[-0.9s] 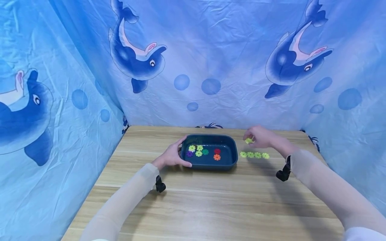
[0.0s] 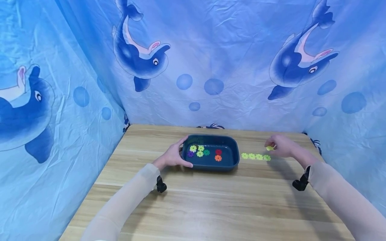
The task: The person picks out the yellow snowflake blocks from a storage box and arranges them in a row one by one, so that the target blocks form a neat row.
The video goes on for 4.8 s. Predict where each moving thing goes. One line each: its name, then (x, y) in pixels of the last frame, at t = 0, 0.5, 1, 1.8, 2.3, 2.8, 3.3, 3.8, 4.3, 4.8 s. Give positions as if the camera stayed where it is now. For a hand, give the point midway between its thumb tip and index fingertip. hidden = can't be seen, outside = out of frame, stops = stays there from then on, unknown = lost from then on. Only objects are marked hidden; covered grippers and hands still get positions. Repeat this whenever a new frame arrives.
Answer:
yellow snowflake block: (270, 148) (274, 153) (275, 157) stops
right hand: (265, 151) (270, 155) (272, 159) (272, 160) (270, 159) (259, 145) (235, 136) (214, 138) (199, 149) (194, 157)

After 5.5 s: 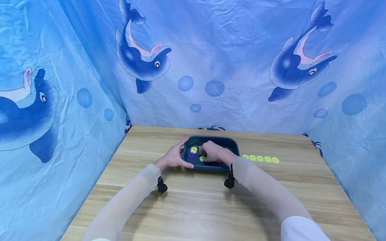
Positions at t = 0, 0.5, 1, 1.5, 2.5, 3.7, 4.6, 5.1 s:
yellow snowflake block: (202, 159) (215, 143) (243, 137) (264, 141) (278, 153) (281, 160) stops
right hand: (197, 160) (212, 145) (240, 139) (260, 143) (276, 155) (280, 162) (247, 140) (224, 137)

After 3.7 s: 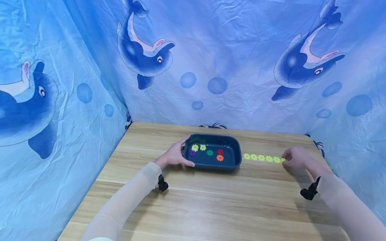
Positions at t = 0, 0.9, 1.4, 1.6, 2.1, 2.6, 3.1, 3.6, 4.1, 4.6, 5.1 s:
yellow snowflake block: (203, 147) (203, 147) (203, 147) (203, 147) (203, 147) (202, 148) (204, 148) (204, 152) (204, 153) (206, 150) (222, 139)
right hand: (282, 162) (250, 139) (226, 136) (219, 138) (205, 145) (195, 149) (196, 149) (198, 153) (198, 155) (201, 153) (217, 142)

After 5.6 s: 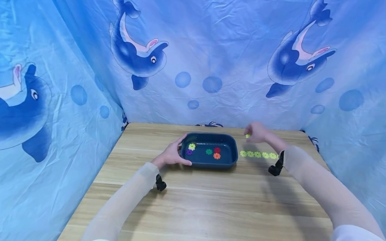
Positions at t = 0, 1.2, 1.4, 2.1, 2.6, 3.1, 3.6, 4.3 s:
yellow snowflake block: (248, 136) (283, 146) (285, 150) (285, 157) (288, 159) stops
right hand: (244, 139) (281, 149) (284, 152) (286, 160) (284, 157) (266, 144) (240, 136) (215, 135)

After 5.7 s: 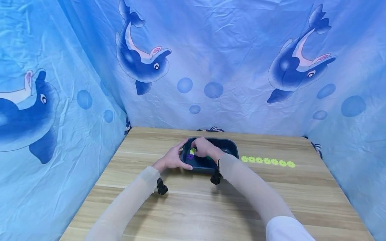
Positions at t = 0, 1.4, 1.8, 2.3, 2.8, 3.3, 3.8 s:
yellow snowflake block: (193, 151) (208, 143) (229, 136) (255, 138) (274, 143) (283, 147) (292, 153)
right hand: (189, 151) (205, 144) (227, 139) (253, 140) (273, 146) (283, 148) (291, 154)

